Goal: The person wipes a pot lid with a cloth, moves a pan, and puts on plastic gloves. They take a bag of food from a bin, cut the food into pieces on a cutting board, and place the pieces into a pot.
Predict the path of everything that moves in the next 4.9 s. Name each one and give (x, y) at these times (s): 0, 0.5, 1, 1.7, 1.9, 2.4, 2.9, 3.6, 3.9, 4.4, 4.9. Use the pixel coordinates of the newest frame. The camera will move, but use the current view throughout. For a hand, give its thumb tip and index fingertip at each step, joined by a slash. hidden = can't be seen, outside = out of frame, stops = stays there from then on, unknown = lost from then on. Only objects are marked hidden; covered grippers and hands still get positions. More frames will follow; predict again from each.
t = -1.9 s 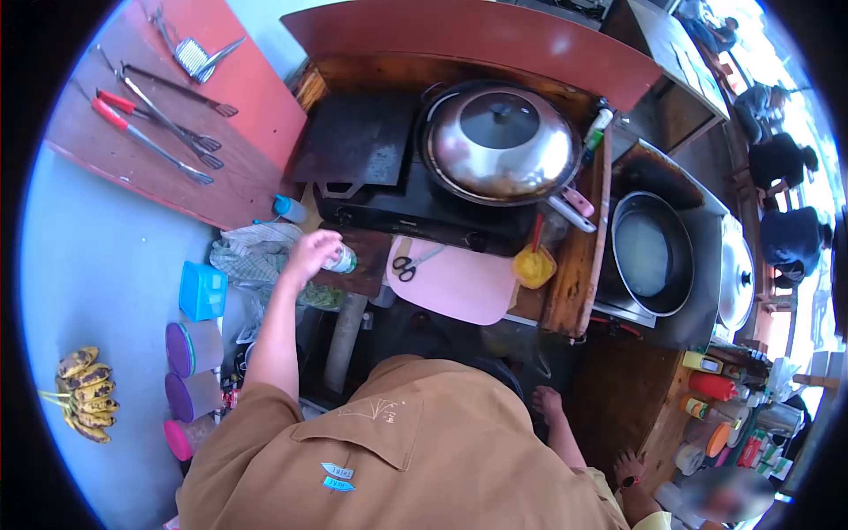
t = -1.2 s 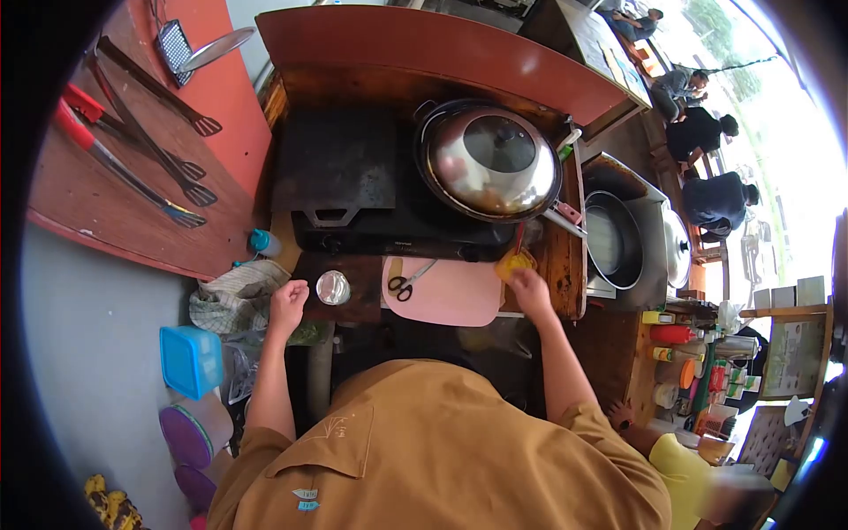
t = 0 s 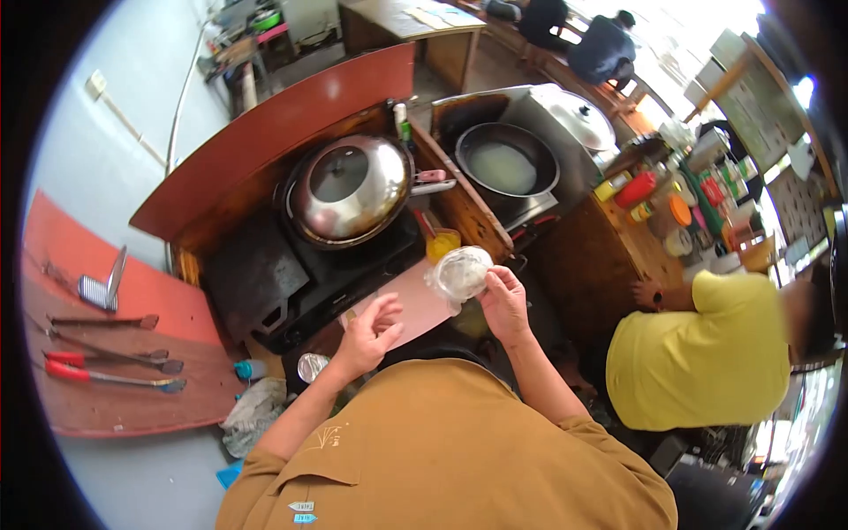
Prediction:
left hand: (400, 328)/(396, 301) (520, 287)/(519, 273) (556, 277)/(556, 260) (579, 266)/(576, 257) (593, 265)/(586, 262) (602, 254)/(580, 258) (589, 226)/(582, 232) (606, 285)/(601, 287) (623, 278)/(618, 278) (634, 289)/(630, 291) (600, 228)/(594, 221)
right hand: (491, 273)/(488, 267) (512, 274)/(516, 269) (572, 285)/(573, 285) (601, 276)/(607, 287) (615, 239)/(620, 251) (609, 217)/(618, 236) (620, 233)/(628, 236) (653, 249)/(616, 230) (648, 257)/(621, 232) (659, 230)/(638, 212) (626, 236)/(609, 229)

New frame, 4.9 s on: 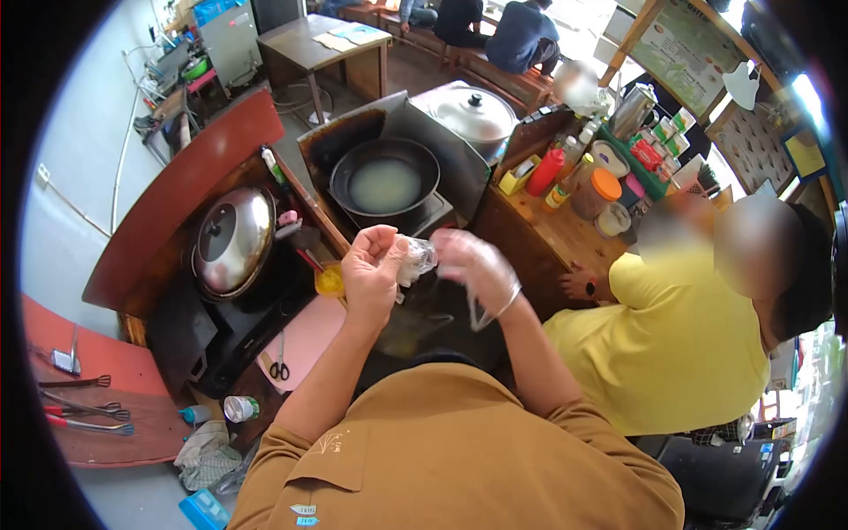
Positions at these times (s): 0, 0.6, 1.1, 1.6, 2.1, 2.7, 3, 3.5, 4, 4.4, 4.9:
left hand: (407, 243)/(401, 236) (386, 249)/(378, 239) (414, 243)/(417, 250) (438, 273)/(451, 284) (410, 299)/(413, 296) (229, 442)/(202, 421) (204, 455)/(195, 447) (200, 461)/(198, 443) (206, 443)/(202, 412) (206, 437)/(180, 398) (266, 442)/(255, 445)
right hand: (457, 242)/(442, 237) (456, 256)/(438, 247) (444, 253)/(422, 248) (455, 252)/(447, 252) (382, 263)/(381, 268) (229, 437)/(225, 430) (221, 441)/(221, 436) (204, 388)/(210, 388) (224, 429)/(213, 420) (214, 400)/(211, 389) (257, 452)/(256, 450)

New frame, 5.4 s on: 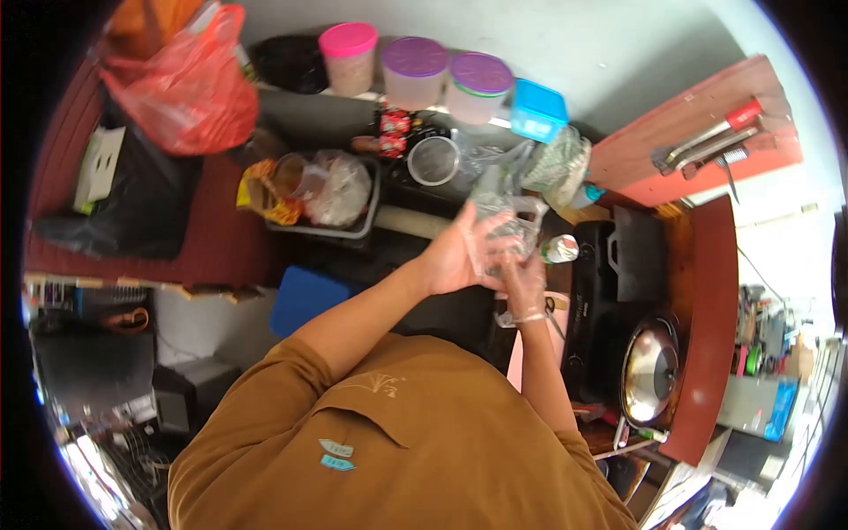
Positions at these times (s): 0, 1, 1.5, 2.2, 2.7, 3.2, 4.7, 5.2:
clear plastic measuring jug: (295, 176) (295, 176) (295, 176) (295, 176) (298, 173) (298, 283) (306, 274) (306, 274)
left hand: (468, 200)/(512, 216) (475, 195)/(485, 185) (473, 152)/(489, 179) (358, 160)/(364, 158) (303, 189)/(303, 192) (310, 304)/(308, 305) (319, 178)/(316, 176) (329, 177)/(322, 166)
right hand: (504, 256)/(514, 255) (486, 184)/(481, 219) (452, 195)/(464, 188) (359, 205)/(361, 206) (396, 246)/(396, 248) (362, 227)/(361, 224) (353, 213)/(340, 209) (376, 224)/(372, 220)

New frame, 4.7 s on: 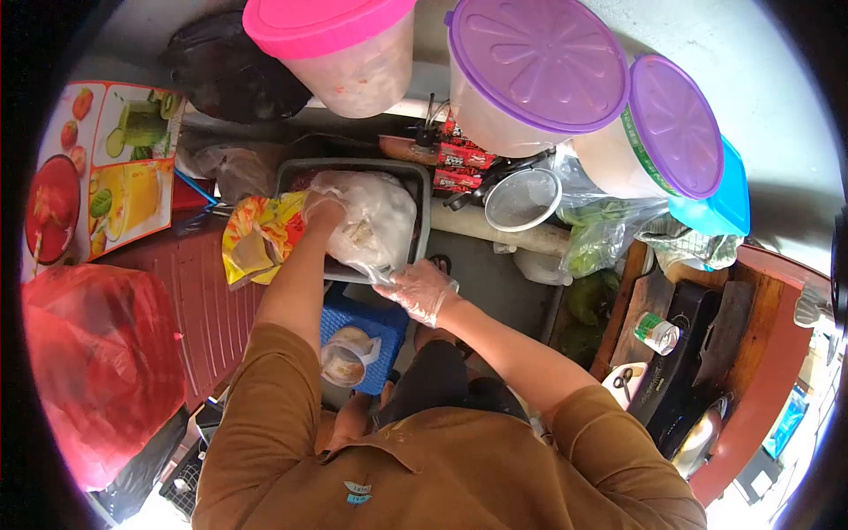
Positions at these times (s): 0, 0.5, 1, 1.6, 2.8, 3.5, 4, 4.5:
black-handled scissors: (624, 382) (624, 382) (624, 382) (624, 382) (626, 387) (620, 384) (563, 519) hidden
small clear food bag with red print: hidden hidden (337, 243) (311, 275) (591, 479) (626, 428) (621, 444) (621, 444)
left hand: (337, 205)/(331, 198) (353, 218)/(338, 193) (341, 236)/(334, 216) (316, 281)/(313, 260) (626, 398)/(631, 392) (629, 402)/(628, 393) outside/(580, 529) (582, 481)/(584, 469)
right hand: (401, 296)/(380, 288) (436, 306)/(428, 295) (426, 319)/(423, 311) (431, 319)/(427, 307) (593, 476)/(592, 468) (624, 442)/(619, 442) outside/(575, 523) outside

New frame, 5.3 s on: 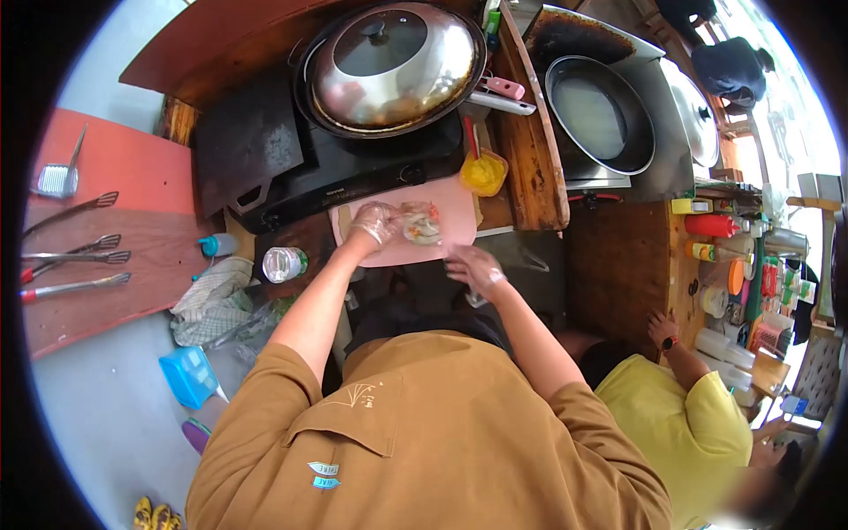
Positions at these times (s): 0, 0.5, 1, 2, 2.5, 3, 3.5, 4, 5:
small clear food bag with red print: (419, 223) (418, 216) (425, 219) (426, 213) (448, 210) (444, 222) stops
left hand: (399, 224)/(399, 216) (400, 211)/(404, 208) (408, 219)/(412, 203) (421, 218)/(423, 211) (384, 215)/(379, 196) (364, 224)/(365, 209) (437, 229)/(439, 222) (433, 240)/(441, 219) (434, 229)/(433, 227)
right hand: (458, 247)/(453, 250) (432, 222)/(445, 222) (428, 233)/(432, 218) (440, 212)/(443, 209) (467, 216)/(466, 210) (467, 224)/(464, 220) (462, 220)/(460, 219) (458, 223)/(453, 222) (454, 223)/(450, 214)

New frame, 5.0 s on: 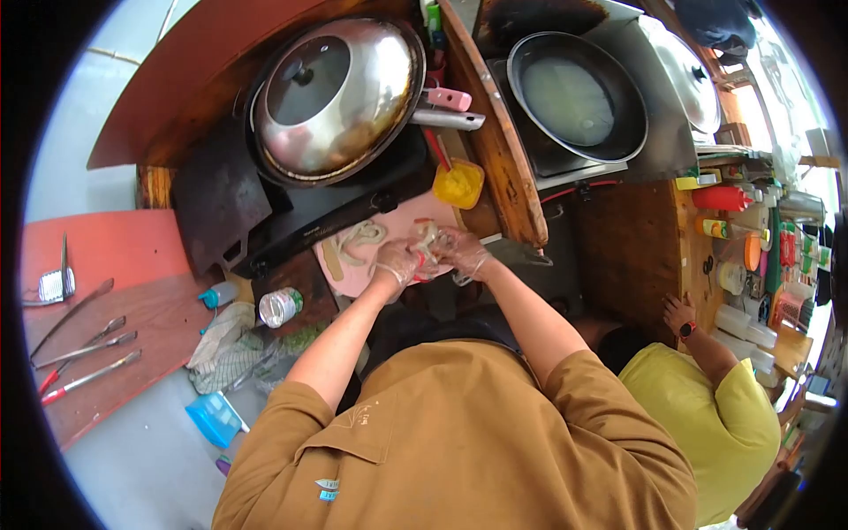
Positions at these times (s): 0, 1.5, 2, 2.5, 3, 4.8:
small clear food bag with red print: (427, 248) (425, 253) (418, 254) (425, 233) (441, 234) hidden
pale strips of food: (359, 240) (371, 237) (363, 243) (377, 233) (391, 244) hidden
dark-handled kitchen knife: hidden hidden hidden outside outside (442, 288)
left hand: (413, 255)/(414, 251) (363, 245)/(355, 234) (418, 254)/(416, 250) (373, 243)/(364, 236) (427, 21)/(423, 10) (425, 347)/(407, 313)
right hand: (432, 246)/(429, 235) (438, 248)/(437, 241) (428, 249)/(426, 240) (437, 233)/(449, 217) (472, 268)/(478, 247) (399, 313)/(391, 303)

